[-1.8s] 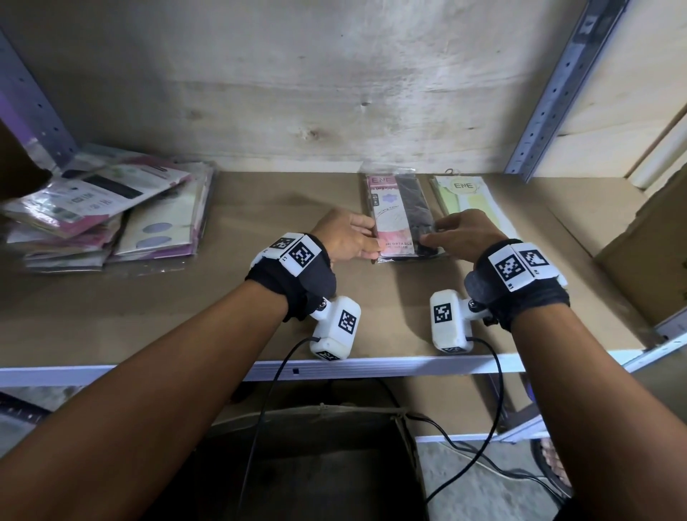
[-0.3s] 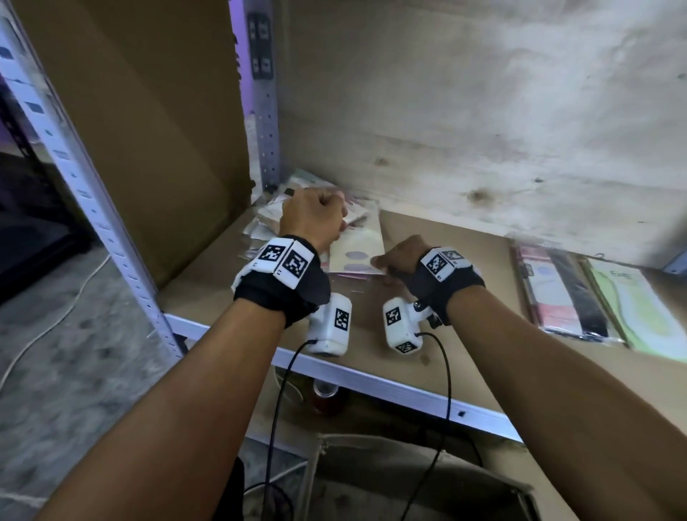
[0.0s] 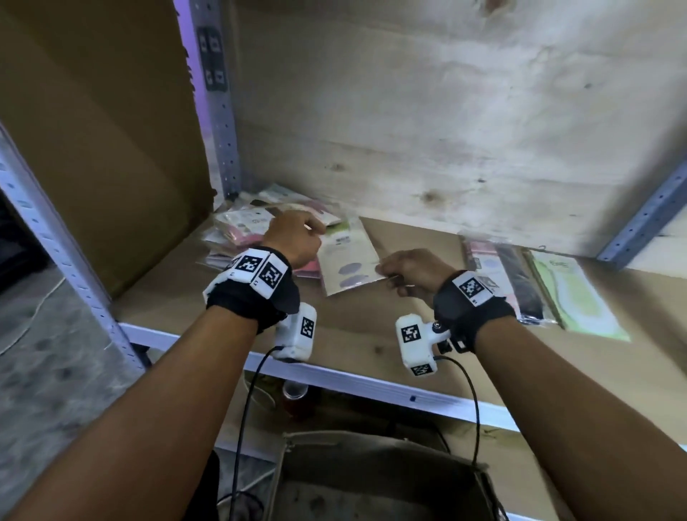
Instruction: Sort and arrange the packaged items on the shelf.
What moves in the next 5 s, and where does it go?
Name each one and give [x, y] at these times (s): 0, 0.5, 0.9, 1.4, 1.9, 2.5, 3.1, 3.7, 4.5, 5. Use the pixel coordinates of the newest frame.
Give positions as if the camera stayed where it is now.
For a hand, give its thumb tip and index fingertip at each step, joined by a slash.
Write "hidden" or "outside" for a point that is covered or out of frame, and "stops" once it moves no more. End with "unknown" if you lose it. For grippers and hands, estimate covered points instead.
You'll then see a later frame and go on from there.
green packet with gray liner socks: [348, 255] [425, 245] [433, 240] [431, 294] [455, 280] [441, 258] [457, 264] [557, 255] [579, 291] [576, 293]
left hand: [315, 243]/[327, 236] [391, 254]/[394, 240] [409, 229]/[403, 224] [416, 275]/[404, 272] [386, 259]/[382, 259] [379, 216]/[375, 243] [437, 270]/[433, 263] [543, 275]/[546, 263] unknown
right hand: [379, 273]/[380, 273] [472, 248]/[470, 251] [493, 255]/[475, 248] [485, 279]/[482, 278] [510, 283]/[530, 291] [496, 286]/[508, 280] [490, 290]/[492, 289] [590, 287]/[590, 287] [619, 328]/[619, 321] [622, 320]/[624, 321]

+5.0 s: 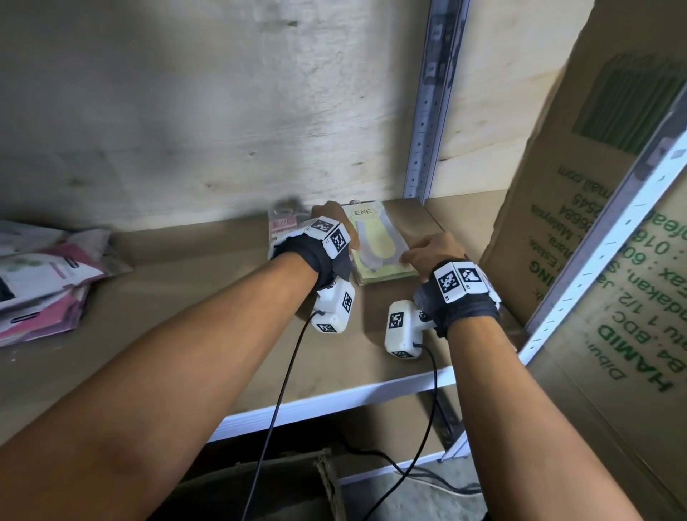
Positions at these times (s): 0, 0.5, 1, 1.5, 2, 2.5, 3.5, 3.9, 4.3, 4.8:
pink-label beige stocking packet: [32, 274] [32, 274] [32, 274] [91, 271] [145, 281] [173, 246] [207, 284] [214, 306] [195, 321] [186, 315]
left hand: [357, 244]/[342, 229] [208, 246]/[204, 254] [23, 256]/[41, 269] outside [0, 303]/[12, 315] [34, 224]/[86, 260] [121, 256]/[140, 259] [81, 260]/[83, 261] [55, 249]/[58, 292] [69, 256]/[80, 266]
right hand: [405, 257]/[412, 255] [305, 238]/[305, 244] [173, 267]/[181, 272] [12, 299]/[14, 309] [81, 312]/[83, 307] [125, 280]/[123, 264] [187, 286]/[203, 284] [195, 311]/[203, 295] [180, 329]/[169, 310] [190, 329]/[180, 322]

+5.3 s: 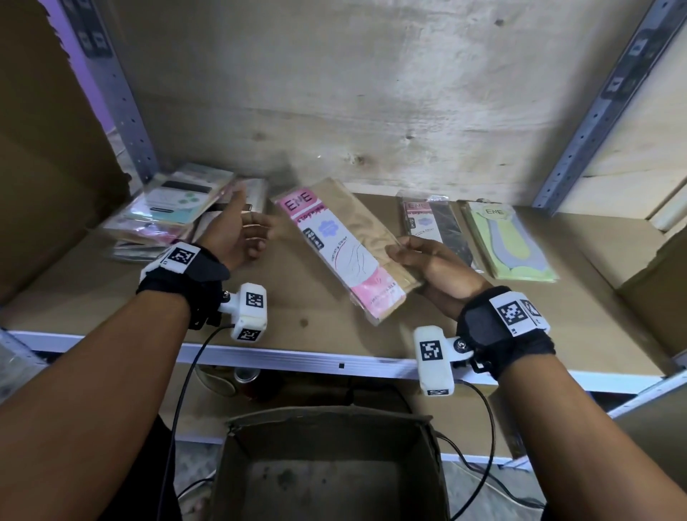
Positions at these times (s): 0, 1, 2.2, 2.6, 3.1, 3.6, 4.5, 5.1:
pink-label beige stocking packet: [346, 247] [354, 236] [363, 233] [364, 231] [356, 222] stops
pink-label beige stocking packet: [243, 202] [243, 202] [243, 202] [243, 202] [243, 202] [243, 202] [224, 223] [307, 190]
left hand: [244, 185]/[274, 224] [330, 269]/[326, 264] [347, 263]/[336, 252] [347, 262]/[335, 249] [332, 244]/[323, 238] [232, 201]/[234, 224] [197, 212]/[200, 226] [268, 208]/[259, 204]
right hand: [388, 253]/[381, 250] [374, 271]/[384, 245] [371, 263]/[383, 249] [371, 262]/[383, 247] [371, 254]/[381, 240] [331, 247]/[333, 251] [250, 243]/[262, 245] [335, 176]/[328, 186]

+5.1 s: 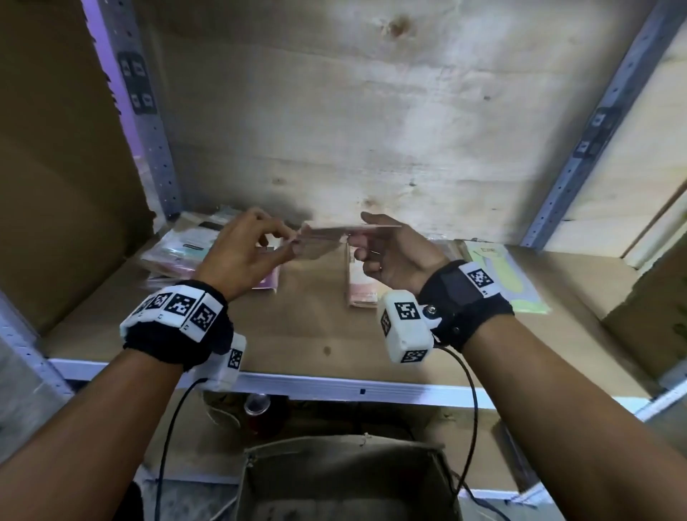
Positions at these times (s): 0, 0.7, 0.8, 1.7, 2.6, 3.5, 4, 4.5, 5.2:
pink-label beige stocking packet: [341, 233] [344, 255] [346, 255] [345, 305] [370, 290] [383, 256] [378, 267] [379, 268] [369, 275]
left hand: [303, 247]/[295, 244] [318, 231]/[323, 246] [316, 233]/[323, 245] [288, 227]/[291, 253] [299, 229]/[302, 243] [359, 275]/[362, 273] [356, 281]/[351, 280] [354, 284]/[350, 284] [336, 265]/[333, 264]
right hand: [361, 220]/[354, 228] [362, 289]/[368, 282] [366, 288]/[371, 280] [374, 309]/[371, 305] [403, 294]/[400, 288] [395, 275]/[399, 270] [388, 281]/[397, 270] [388, 283]/[396, 274] [380, 269]/[381, 261]

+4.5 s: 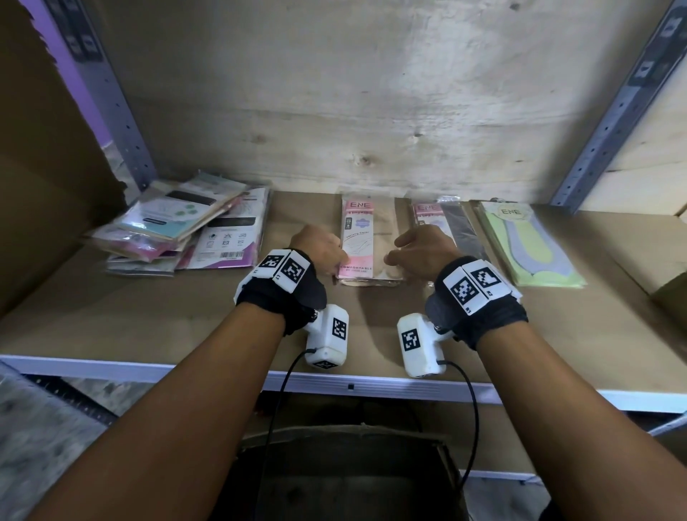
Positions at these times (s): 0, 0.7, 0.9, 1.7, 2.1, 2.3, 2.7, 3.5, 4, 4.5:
pink-label beige stocking packet: [370, 238] [356, 248] stops
purple-label beige stocking packet: [231, 230] [231, 230] [231, 230] [206, 229] [250, 226] [284, 204] [309, 203] [357, 260] [358, 279] [363, 276]
teal and white fishnet stocking packet: [181, 206] [181, 206] [181, 206] [199, 193] [185, 209] stops
left hand: [345, 258]/[342, 257] [323, 236]/[318, 236] [278, 214]/[275, 225] [190, 196]/[196, 215] [259, 198]/[253, 212] [298, 175]/[294, 201] [308, 185]/[319, 191] [297, 187]/[294, 192] [288, 194]/[292, 213] [290, 185]/[279, 219]
right hand: [385, 255]/[395, 244] [374, 240]/[376, 230] [333, 226]/[329, 224] [248, 245]/[267, 240] [307, 225]/[304, 221] [330, 212]/[329, 204] [336, 236]/[341, 224] [385, 260]/[383, 250] [394, 278]/[386, 266] [409, 274]/[396, 265]

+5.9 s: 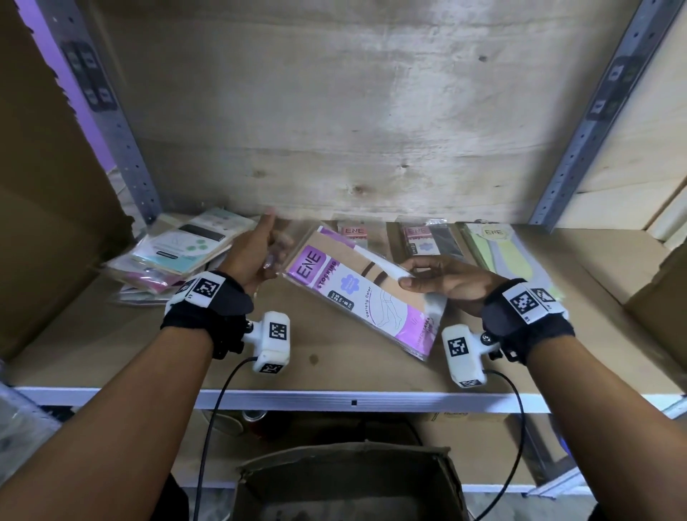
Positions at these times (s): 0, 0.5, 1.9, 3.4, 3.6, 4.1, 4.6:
purple-label beige stocking packet: [365, 288] [371, 248] [294, 257] [280, 239] stops
teal and white fishnet stocking packet: [192, 241] [192, 241] [192, 241] [207, 241] [211, 243] [236, 240] [266, 242]
left hand: [272, 206]/[288, 242] [334, 225]/[337, 251] [285, 266]/[270, 271] [169, 247]/[163, 253] [170, 247]/[165, 252] [208, 223]/[210, 240] [232, 217]/[239, 228]
right hand: [404, 286]/[395, 283] [396, 258]/[395, 252] [304, 277]/[323, 265] [196, 255]/[204, 265] [204, 269]/[217, 271] [251, 258]/[255, 245] [290, 260]/[297, 244]

